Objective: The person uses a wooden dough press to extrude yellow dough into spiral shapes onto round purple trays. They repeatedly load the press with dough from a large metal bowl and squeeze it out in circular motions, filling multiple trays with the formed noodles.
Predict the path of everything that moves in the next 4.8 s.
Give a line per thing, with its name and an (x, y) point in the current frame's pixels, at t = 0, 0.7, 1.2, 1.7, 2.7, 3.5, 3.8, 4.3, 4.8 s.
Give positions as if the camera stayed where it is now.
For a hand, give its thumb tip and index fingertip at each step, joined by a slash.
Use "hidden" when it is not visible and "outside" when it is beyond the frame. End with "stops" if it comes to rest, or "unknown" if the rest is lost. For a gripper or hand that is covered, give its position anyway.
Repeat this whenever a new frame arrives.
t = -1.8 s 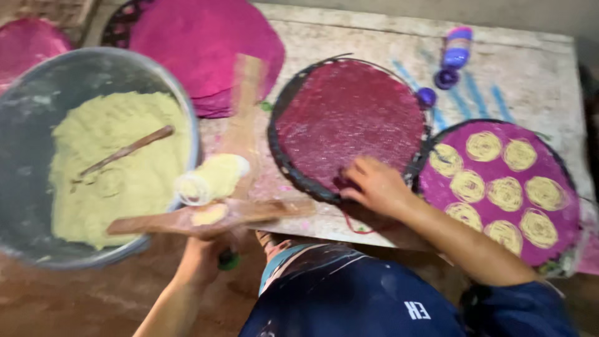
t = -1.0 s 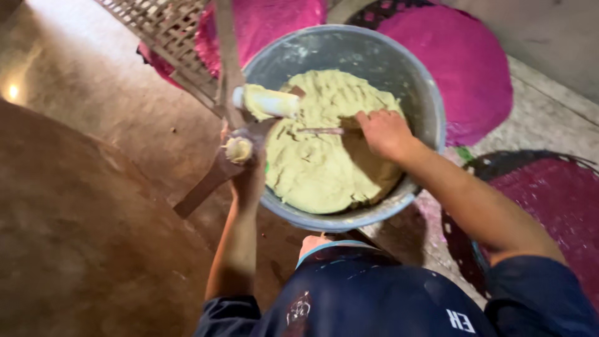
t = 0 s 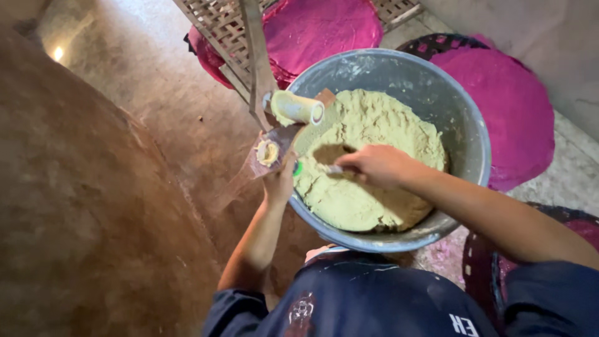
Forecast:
wooden dough press: (271, 136) (358, 153) (358, 155) (354, 147) (332, 139) (328, 115) (333, 116) (339, 101) (459, 183)
flat wooden spatula: (339, 169) (411, 171) (414, 185) (428, 161) (410, 161) (360, 167) (373, 150) (355, 132) (355, 132)
left hand: (292, 153)/(266, 134) (373, 179)/(374, 153) (368, 176)/(371, 135) (369, 171)/(370, 138) (344, 155)/(340, 118) (345, 122)/(329, 97) (345, 130)/(332, 93) (342, 139)/(345, 119) (450, 210)/(464, 170)
right hand: (359, 176)/(337, 170) (398, 183)/(396, 176) (395, 181)/(396, 171) (413, 175)/(409, 170) (481, 177)/(459, 162) (379, 183)/(373, 155) (390, 168)/(386, 143) (414, 155)/(417, 120) (550, 202)/(571, 166)

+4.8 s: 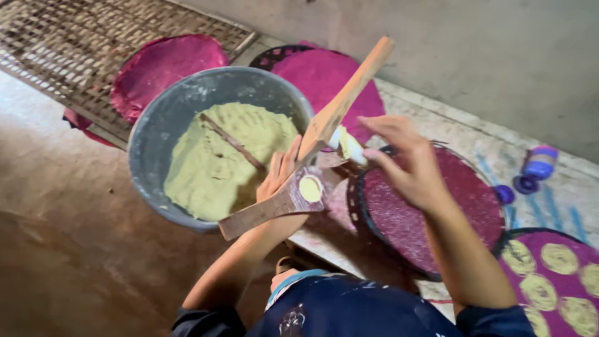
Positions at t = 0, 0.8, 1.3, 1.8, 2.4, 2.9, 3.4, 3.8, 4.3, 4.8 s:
wooden dough press: (314, 167) (231, 166) (168, 164) (342, 196) (495, 268) (530, 216) (500, 202) (489, 202) (502, 195) (510, 193)
left hand: (318, 191)/(312, 155) (230, 215)/(237, 180) (183, 208)/(181, 173) (331, 242)/(348, 215) (499, 293)/(510, 269) (453, 145)/(511, 121) (434, 147)/(449, 139) (423, 146)/(441, 142) (437, 135)/(453, 133) (446, 132)/(463, 129)
right hand: (368, 157)/(367, 125) (282, 142)/(273, 127) (279, 147)/(264, 140) (397, 156)/(343, 135) (524, 288)/(534, 255) (588, 256)/(527, 264) (552, 224)/(527, 257) (535, 225)/(519, 264) (555, 219)/(535, 256) (560, 216)/(542, 253)

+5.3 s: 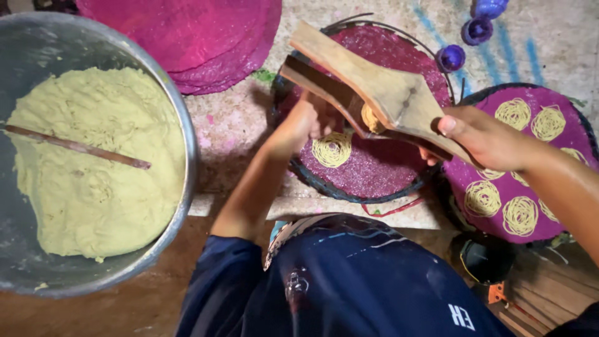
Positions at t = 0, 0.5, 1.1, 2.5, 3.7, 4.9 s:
wooden dough press: (382, 103) (395, 89) (405, 86) (335, 75) (337, 53) (348, 42)
left hand: (311, 74)/(339, 82) (311, 151)/(317, 129) (313, 128)/(319, 120) (237, 29)/(252, 28) (248, 10)/(297, 8) outside
right hand: (446, 118)/(426, 149) (452, 112)/(424, 143) (475, 113)/(423, 136) (371, 79)/(385, 108) (380, 61)/(390, 87) (385, 53)/(395, 81)

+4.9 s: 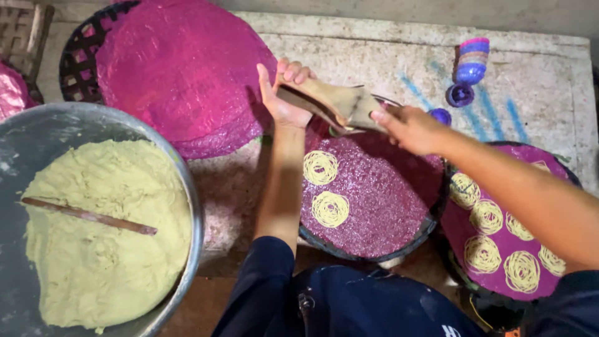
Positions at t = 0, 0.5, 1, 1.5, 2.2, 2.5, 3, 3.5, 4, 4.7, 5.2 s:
wooden dough press: (342, 108) (346, 99) (355, 97) (363, 86) (389, 99) (396, 98) (392, 92) (396, 90) (412, 79) (450, 71) (407, 327)
left hand: (256, 67)/(280, 72) (256, 54)/(281, 62) (265, 55)/(289, 62) (318, 78)/(323, 74) (312, 69)/(336, 62) (319, 51)/(343, 61) (318, 42)/(343, 51) (318, 41)/(341, 50) (339, 43)/(369, 42) (367, 132)/(382, 103) (391, 334)/(400, 306)
right hand: (375, 115)/(387, 137) (378, 105)/(389, 132) (389, 98)/(402, 129) (402, 89)/(399, 104) (429, 104)/(426, 140) (430, 101)/(437, 130) (430, 98)/(433, 125) (433, 97)/(437, 123) (450, 85)/(455, 108) (482, 93)/(475, 114) outside/(479, 281)

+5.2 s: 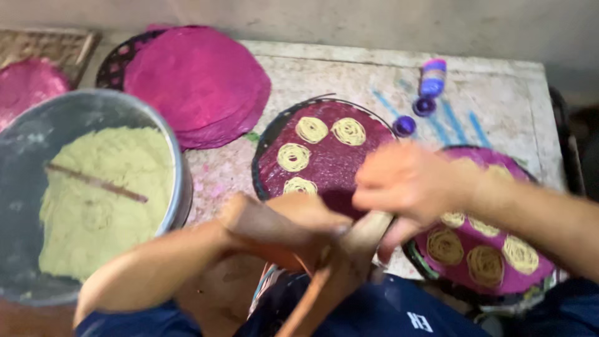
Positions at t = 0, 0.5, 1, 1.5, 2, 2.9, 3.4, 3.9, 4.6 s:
wooden dough press: (328, 253) (171, 277) outside outside outside outside outside outside outside
flat wooden spatula: (97, 183) (97, 183) (97, 183) (87, 183) (86, 221) (96, 194) (101, 180) (96, 197) (95, 201)
left hand: (321, 269)/(333, 248) (141, 291)/(162, 268) outside outside outside (18, 256)/outside (21, 268)/outside (14, 269)/outside (7, 261)/outside
right hand: (381, 259)/(376, 203) (273, 257)/(273, 241) (47, 231)/(34, 218) (56, 195)/(57, 189) (55, 239)/(62, 236) (51, 213)/(54, 218) (22, 211)/outside outside outside

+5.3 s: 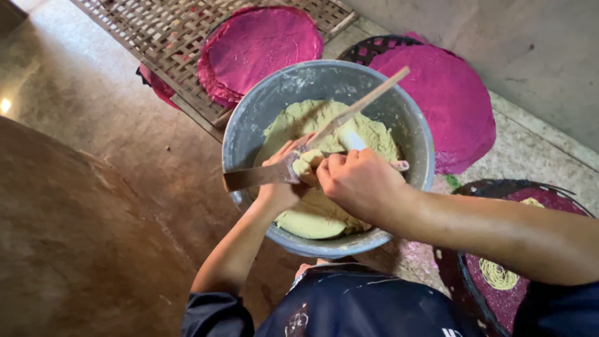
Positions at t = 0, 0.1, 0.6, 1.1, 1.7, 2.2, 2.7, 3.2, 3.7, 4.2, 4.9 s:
wooden dough press: (304, 161) (296, 159) (267, 122) (242, 93) (451, 224) outside outside outside (586, 260) (545, 229) (574, 223)
flat wooden spatula: (360, 166) (363, 162) (320, 174) (318, 168) (305, 148) stops
round tray with dark purple liner: (529, 257) (529, 257) (529, 257) (529, 257) (529, 257) (529, 257) (570, 252) (528, 247) (550, 228) stops
left hand: (315, 175)/(317, 139) (300, 165)/(300, 131) (285, 136)/(272, 109) (256, 107)/(246, 89) (426, 254)/(438, 217) outside (521, 261)/(524, 210) (460, 204)/(465, 173) (528, 180)/(596, 162) (495, 157)/(514, 151) (505, 147)/(526, 149)
right hand: (336, 171)/(333, 164) (347, 173)/(344, 168) (334, 188)/(320, 165) (330, 179)/(316, 159) (569, 207)/(547, 134) outside outside outside outside/(564, 320) (598, 270)/(561, 288) outside/(584, 286)

